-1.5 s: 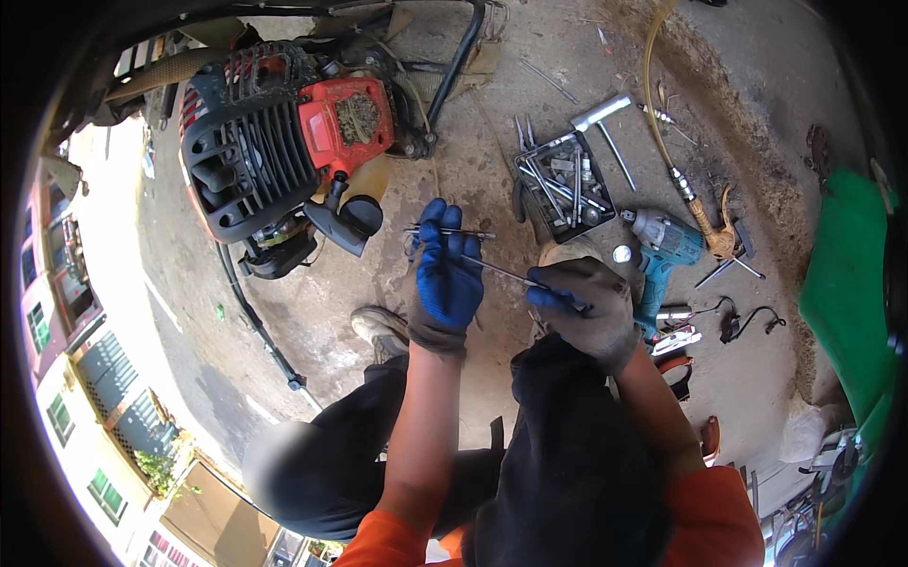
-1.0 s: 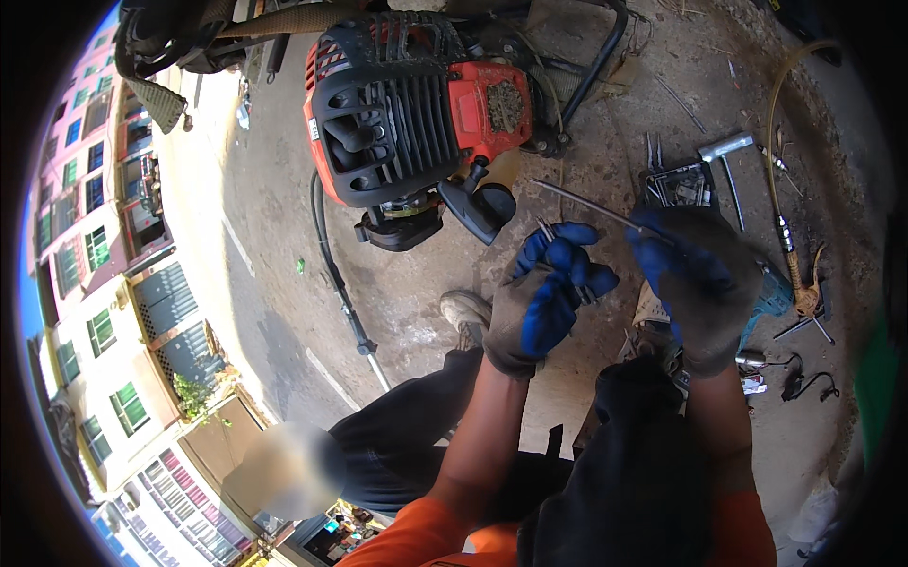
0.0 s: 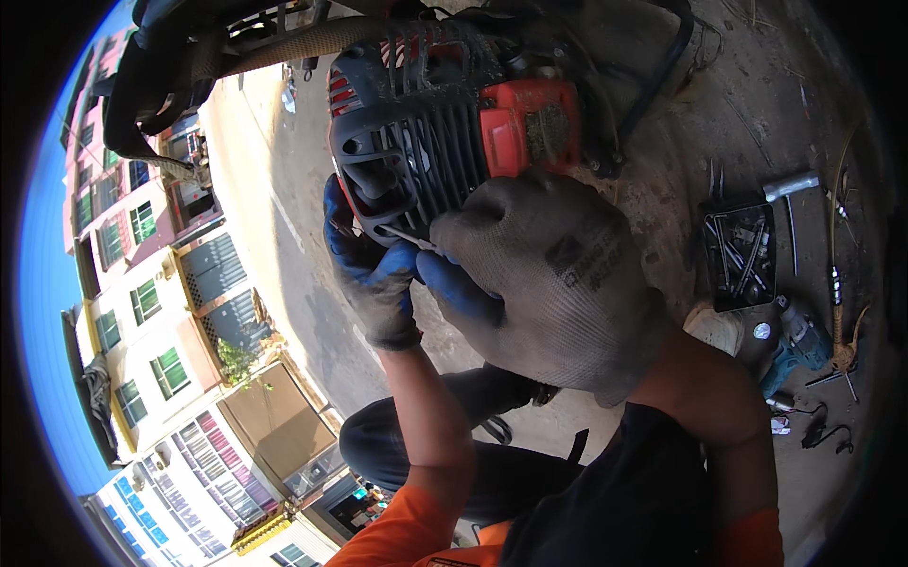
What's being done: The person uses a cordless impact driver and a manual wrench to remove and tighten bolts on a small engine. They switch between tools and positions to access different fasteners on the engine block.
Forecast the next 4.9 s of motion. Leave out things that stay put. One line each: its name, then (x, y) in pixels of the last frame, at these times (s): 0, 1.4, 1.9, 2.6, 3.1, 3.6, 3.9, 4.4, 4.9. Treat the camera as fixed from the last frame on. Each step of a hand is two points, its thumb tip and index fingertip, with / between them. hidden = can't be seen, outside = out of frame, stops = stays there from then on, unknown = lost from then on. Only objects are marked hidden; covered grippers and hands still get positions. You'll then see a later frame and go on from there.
red and black small engine: (440, 142) (395, 139) (397, 140) (399, 142) (404, 163) (401, 172) (400, 173) (399, 178) (433, 154)
long steel driver bit: (416, 240) (332, 158) (330, 160) (339, 159) (346, 64) (326, 75) (317, 74) (311, 75) (327, 68)
left hand: (413, 247)/(336, 186) (375, 241)/(335, 178) unknown
right hand: (446, 281)/(449, 244) (359, 183)/(349, 147) (373, 179)/(350, 136) (390, 186)/(362, 141) (399, 90)/(380, 43) (369, 91)/(352, 54) (357, 82)/(339, 48) (347, 88)/(337, 55) (382, 64)/(347, 34)

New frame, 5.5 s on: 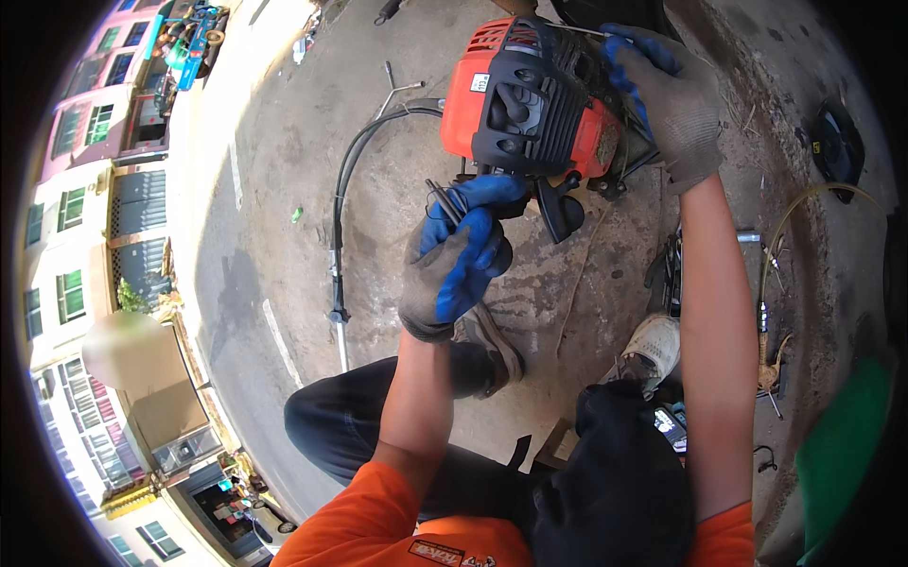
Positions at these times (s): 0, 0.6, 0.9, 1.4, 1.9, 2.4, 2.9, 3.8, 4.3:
long steel driver bit: (582, 30) (669, 125) (700, 175) (733, 247) hidden hidden hidden hidden hidden
bunch of steel bits and hex keys: (447, 206) (553, 248) (567, 249) (618, 275) (638, 287) (650, 293) (678, 319) (673, 314) (684, 297)
left hand: (479, 219)/(503, 187) (577, 263)/(603, 224) (590, 268)/(608, 234) (627, 268)/(645, 255) (640, 283)/(653, 270) (662, 294)/(671, 284) (687, 326)/(702, 312) (684, 324)/(695, 309) (702, 283)/(703, 282)
right hand: (622, 51)/(616, 38) (635, 58)/(631, 40) (640, 46)/(630, 31) (749, 285)/(734, 262) (693, 305)/(703, 302) (691, 294)/(700, 291) (677, 337)/(689, 321) (681, 334)/(691, 320) (701, 306)/(700, 307)

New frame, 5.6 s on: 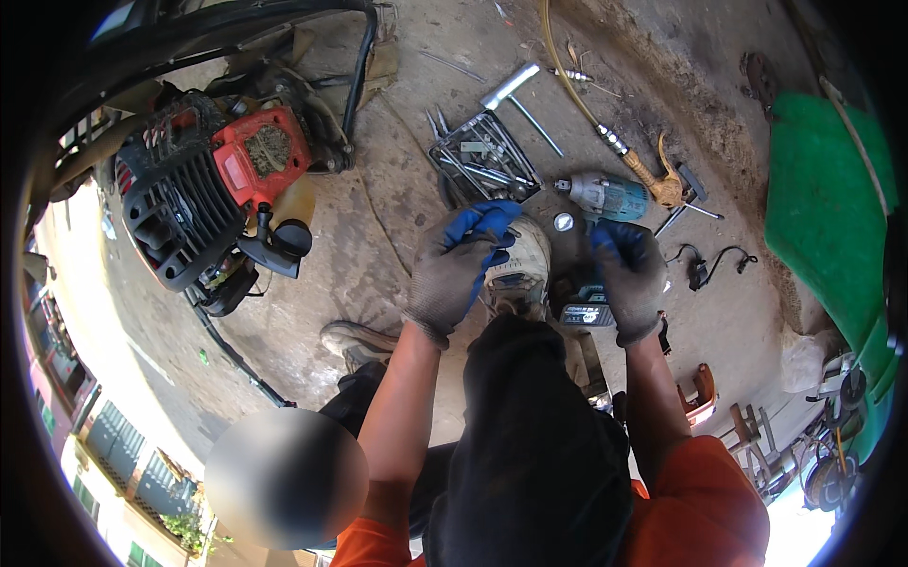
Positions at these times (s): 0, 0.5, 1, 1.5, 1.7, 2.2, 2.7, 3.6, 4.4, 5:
teal cordless impact driver: (610, 203) (651, 241) (566, 260) (478, 235) (329, 113) (158, 33) (210, 55) (159, 44) (203, 41) (285, 10)
red and black small engine: (203, 184) (203, 184) (203, 184) (203, 184) (203, 184) (200, 200) (196, 216) stops
long steel driver bit: (482, 235) (439, 228) (385, 223) (295, 199) (216, 119) (136, 128) (147, 146) (132, 141) (150, 144) (219, 78)
left hand: (497, 227)/(507, 209) (432, 232)/(439, 209) (350, 227)/(371, 204) (301, 217)/(320, 195) (163, 216)/(148, 190) (162, 171)/(139, 138) (158, 191)/(137, 161) (159, 191)/(144, 156) (156, 192)/(139, 154) (128, 219)/(120, 176)
right hand: (591, 243)/(604, 231) (618, 274)/(624, 254) (587, 271)/(550, 234) (515, 246)/(485, 195) (393, 201)/(378, 152) (245, 137)/(259, 99) (281, 161)/(263, 119) (251, 126)/(237, 90) (295, 114)/(281, 84) (307, 129)/(312, 93)

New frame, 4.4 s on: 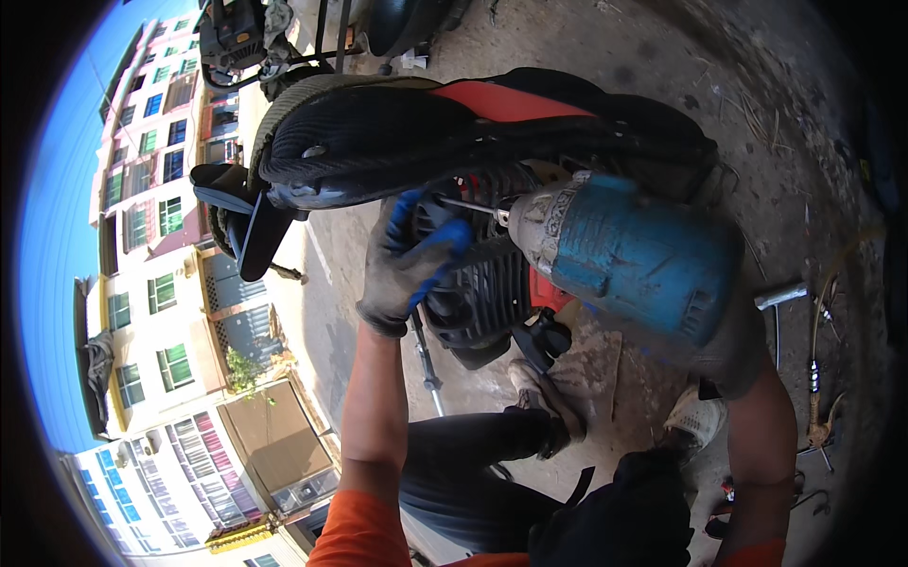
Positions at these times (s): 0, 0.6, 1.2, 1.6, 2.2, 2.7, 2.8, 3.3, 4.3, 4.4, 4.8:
teal cordless impact driver: (631, 258) (676, 251) (617, 231) (612, 224) (616, 234) (680, 239) (697, 250) (816, 497) (783, 475) (784, 476) (753, 486)
red and black small engine: (480, 272) (470, 260) (461, 252) (470, 255) (470, 257) (482, 256) (481, 256) (485, 237) (531, 234) (543, 232) (530, 231)
long steel driver bit: (470, 206) (576, 173) (533, 180) (531, 180) (528, 180) (548, 186) (550, 197) (828, 429) (794, 438) (797, 437) (789, 460)
left hand: (452, 238)/(432, 174) (402, 232)/(395, 171) (390, 227)/(390, 170) (407, 229)/(398, 169) (402, 229)/(399, 172) (412, 224)/(406, 165) (412, 217)/(408, 161) (440, 193)/(416, 141) (506, 175)/(449, 108) (496, 174)/(444, 110) (497, 168)/(447, 106)
right hand: (644, 306)/(628, 228) (640, 308)/(649, 250) (589, 287)/(599, 231) (596, 284)/(617, 223) (598, 294)/(620, 227) (643, 294)/(650, 244) (653, 310)/(654, 261) (791, 476)/(807, 433) (777, 463)/(770, 449) (769, 467)/(765, 462) (794, 437)/(804, 429)

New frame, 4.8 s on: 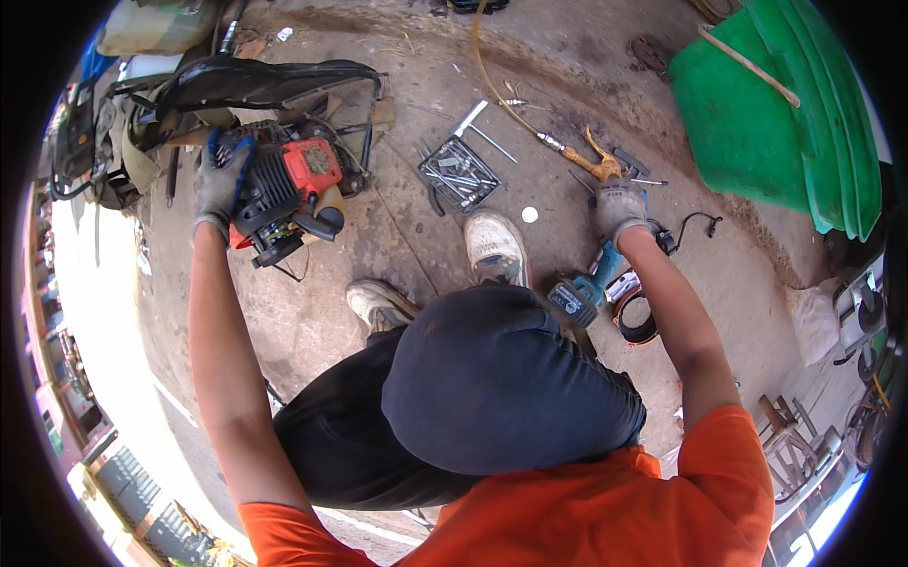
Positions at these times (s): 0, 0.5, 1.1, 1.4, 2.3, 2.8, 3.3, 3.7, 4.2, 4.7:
teal cordless impact driver: (610, 261) (610, 261) (610, 261) (610, 261) (608, 256) (631, 302) (629, 290) stops
long steel driver bit: (580, 183) (580, 183) (580, 183) (580, 183) (566, 208) (631, 249) (604, 207) (539, 163) (524, 167) (524, 167)
left hand: (247, 143)/(217, 127) (249, 143)/(218, 128) (244, 146)/(223, 129) (224, 158)/(206, 141) (207, 145)/(206, 140) (213, 143)/(209, 138) (221, 141)/(212, 134) stops
right hand: (600, 202)/(606, 194) (593, 195)/(599, 188) (436, 108)/(439, 104) (436, 149)/(440, 147) (586, 238)/(597, 222) (621, 283)/(633, 276) (595, 226)/(600, 226) (553, 187)/(564, 188) (603, 212)/(607, 223) (665, 224)/(663, 227)

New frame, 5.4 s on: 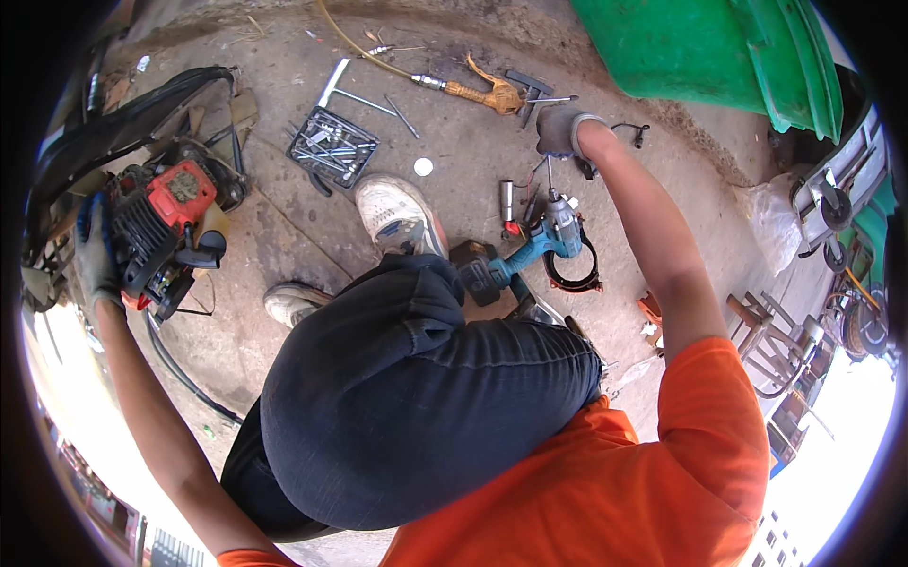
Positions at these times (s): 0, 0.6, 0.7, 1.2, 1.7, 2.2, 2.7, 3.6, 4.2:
teal cordless impact driver: (559, 231) (559, 231) (559, 231) (559, 231) (559, 231) (555, 230) (475, 151) (194, 105) (183, 105)
long steel driver bit: (550, 173) (548, 174) (548, 174) (548, 174) (548, 174) (540, 172) (391, 69) (147, 158) (144, 163)
orange and black ring-shaped cover: (573, 264) (573, 264) (573, 264) (584, 251) (637, 149) stops
left hand: (99, 203)/(97, 196) (97, 203)/(94, 195) (98, 201)/(95, 193) (96, 206)/(93, 197) (100, 201)/(97, 192) (98, 203)/(96, 197) (114, 184)/(100, 188) (112, 214)/(99, 205) (116, 216)/(99, 205)
right hand: (551, 142)/(548, 135) (546, 161)/(565, 168) (573, 190)/(593, 196) (596, 261)/(595, 260) (645, 208)/(636, 211) (512, 242)/(509, 245) (514, 174)/(508, 150) (235, 150)/(232, 150) (224, 157)/(224, 158)

